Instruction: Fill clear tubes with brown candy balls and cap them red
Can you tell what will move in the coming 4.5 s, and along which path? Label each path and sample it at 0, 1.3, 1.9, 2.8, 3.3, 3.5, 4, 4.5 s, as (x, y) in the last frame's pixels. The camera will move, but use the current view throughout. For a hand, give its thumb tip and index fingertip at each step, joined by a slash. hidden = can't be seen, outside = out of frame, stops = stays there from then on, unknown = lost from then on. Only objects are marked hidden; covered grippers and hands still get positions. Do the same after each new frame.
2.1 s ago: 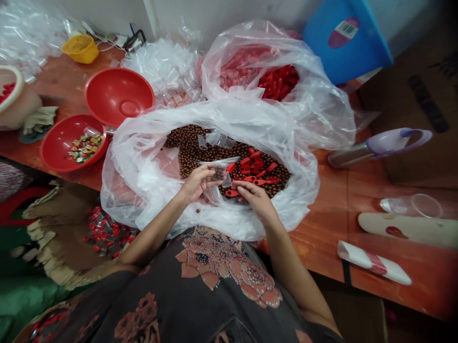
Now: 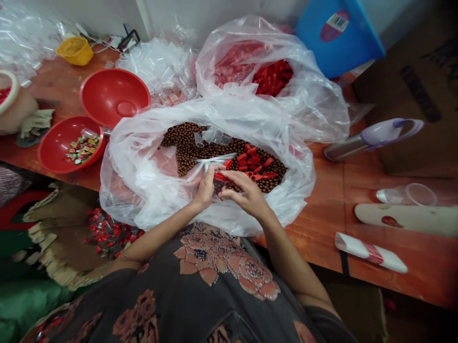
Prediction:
clear candy tube: (220, 186) (212, 181) (224, 188) (222, 191) (217, 198) (216, 200) (220, 189) (220, 189)
red plastic cap: (221, 176) (214, 168) (227, 182) (225, 181) (219, 189) (220, 191) (227, 186) (227, 186)
clear candy tube: hidden hidden hidden hidden hidden hidden (195, 137) (181, 166)
left hand: (213, 163)/(227, 166) (202, 152)/(226, 159) (222, 166)/(238, 184) (219, 165)/(231, 188) (224, 180)/(229, 189) (217, 171)/(220, 170) (188, 146)/(196, 144) (180, 164)/(184, 158)
right hand: (221, 189)/(218, 174) (234, 193)/(230, 195) (233, 179)/(227, 176) (218, 194)/(222, 171) (213, 203)/(216, 184) (212, 208)/(218, 190) (234, 188)/(231, 183) (225, 172)/(224, 166)

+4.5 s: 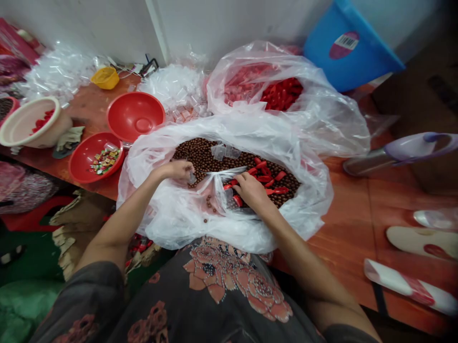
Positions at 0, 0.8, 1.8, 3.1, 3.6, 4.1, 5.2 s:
clear candy tube: (191, 178) (209, 149) (216, 164) (229, 199) (230, 200) (228, 198) (226, 215)
red plastic cap: hidden (238, 185) (253, 181) (253, 195) (238, 188) (232, 186) (227, 205)
left hand: (190, 176)/(194, 171) (218, 158)/(210, 145) (217, 168)/(215, 158) (234, 207)/(238, 194) (236, 208)/(240, 198) (237, 204)/(237, 192) (229, 196)/(240, 200)
right hand: (235, 185)/(233, 180) (242, 190)/(241, 183) (251, 187)/(252, 180) (249, 199)/(256, 184) (242, 200)/(241, 181) (230, 209)/(235, 184) (224, 221)/(230, 197)

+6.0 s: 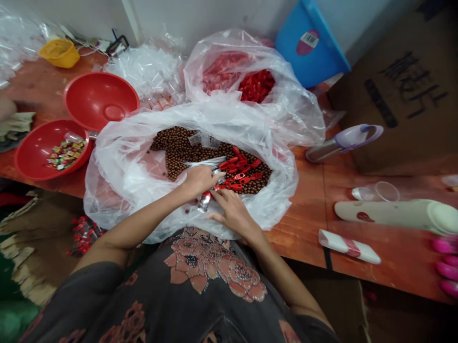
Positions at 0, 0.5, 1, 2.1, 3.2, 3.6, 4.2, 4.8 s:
clear candy tube: (203, 203) (196, 195) stops
red plastic cap: (207, 195) (199, 203) stops
clear candy tube: hidden hidden (191, 156) (201, 168) (208, 182) (212, 183) (212, 186) (208, 193)
red plastic cap: hidden (226, 165) (224, 170) (231, 171) (219, 179) (224, 175) (219, 177) (212, 186)
left hand: (221, 173)/(211, 177) (212, 168)/(210, 164) (195, 155)/(191, 155) (206, 176)/(205, 166) (216, 190)/(217, 178) (216, 190)/(218, 177) (217, 192)/(218, 179) (204, 173)/(217, 173)
right hand: (209, 209)/(211, 191) (225, 168)/(225, 159) (219, 172)/(224, 165) (235, 163)/(237, 166) (225, 179)/(220, 173) (230, 181)/(225, 167) (216, 195)/(219, 175) (216, 197)/(221, 181)

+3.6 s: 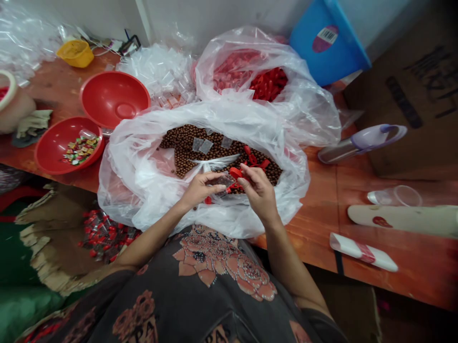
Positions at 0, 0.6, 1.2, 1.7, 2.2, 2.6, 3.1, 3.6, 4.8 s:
clear candy tube: (221, 181) (221, 184) (216, 191) (220, 195) (209, 201) (198, 192) stops
red plastic cap: (235, 173) (230, 175) (222, 184) (223, 185) (212, 193) (195, 185) stops
clear candy tube: (198, 145) (198, 145) (198, 145) (198, 145) (198, 145) (209, 145) (199, 155) (210, 151) (221, 177)
left hand: (226, 188)/(228, 175) (227, 190)/(228, 178) (214, 171)/(226, 172) (220, 171)/(230, 175) (216, 168)/(216, 172) (209, 152)/(209, 143) (205, 153)/(201, 150) (218, 151)/(214, 149) (223, 184)/(224, 176)
right hand: (240, 179)/(237, 165) (226, 193)/(230, 173) (225, 195)/(231, 179) (214, 203)/(220, 179) (207, 210)/(211, 188) (222, 188)/(220, 181) (243, 167)/(243, 161) (233, 168)/(237, 162) (239, 174)/(239, 162)

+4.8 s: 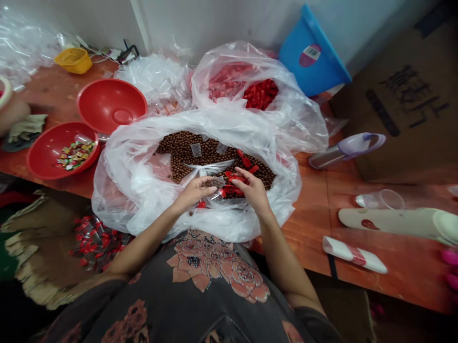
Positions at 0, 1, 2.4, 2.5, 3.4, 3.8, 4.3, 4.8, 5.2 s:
clear candy tube: (216, 182) (217, 190) (212, 203) (212, 204) (198, 193) (198, 193) hidden hidden hidden
red plastic cap: (231, 176) (223, 181) (215, 193) (214, 196) hidden hidden hidden hidden hidden
clear candy tube: (196, 150) (196, 150) (196, 150) (196, 150) (198, 150) (200, 151) (201, 142) (202, 157) (208, 152)
red plastic cap: hidden hidden hidden hidden hidden (240, 157) (242, 166) (231, 178) (233, 178)
left hand: (219, 188)/(220, 181) (225, 196)/(228, 191) (216, 181)/(227, 186) (216, 185)/(225, 184) (201, 155)/(198, 151) (206, 157)/(202, 150) (213, 149)/(200, 140) (203, 161)/(203, 156) (212, 157)/(212, 151)
right hand: (234, 179)/(234, 167) (217, 198)/(221, 175) (212, 209)/(213, 185) (211, 212)/(212, 188) (243, 177)/(238, 172) (242, 163)/(241, 158) (238, 169)/(238, 164) (236, 178)/(239, 176) (234, 182)/(234, 170)

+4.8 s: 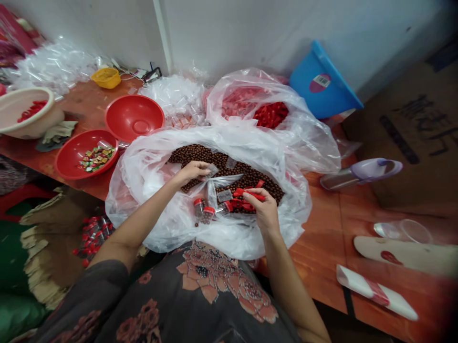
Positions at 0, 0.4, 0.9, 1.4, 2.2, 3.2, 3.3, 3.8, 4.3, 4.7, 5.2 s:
clear candy tube: (212, 170) (218, 165) (217, 177) (222, 193) (219, 200) (222, 212) (222, 213) (223, 216) (218, 213) (221, 216) (217, 218)
red plastic cap: (240, 192) (241, 193) (242, 189) (236, 187) (231, 195) (227, 202) (225, 202) (229, 207) (225, 204) (225, 205) (220, 208)
left hand: (213, 173)/(213, 168) (221, 170)/(222, 164) (219, 183)/(221, 175) (222, 198)/(225, 189) (225, 205)/(229, 195) (222, 191)/(234, 198) (221, 193)/(230, 195) (223, 195)/(231, 194) (217, 193)/(226, 191) (221, 191)/(232, 196) (217, 196)/(226, 194)
right hand: (244, 193)/(248, 191) (243, 197)/(243, 185) (242, 193)/(242, 182) (238, 192)/(235, 179) (238, 203)/(232, 193) (217, 217)/(223, 195) (217, 219)/(221, 198) (241, 204)/(238, 197) (220, 214)/(237, 191) (215, 221)/(224, 195) (217, 223)/(219, 198)

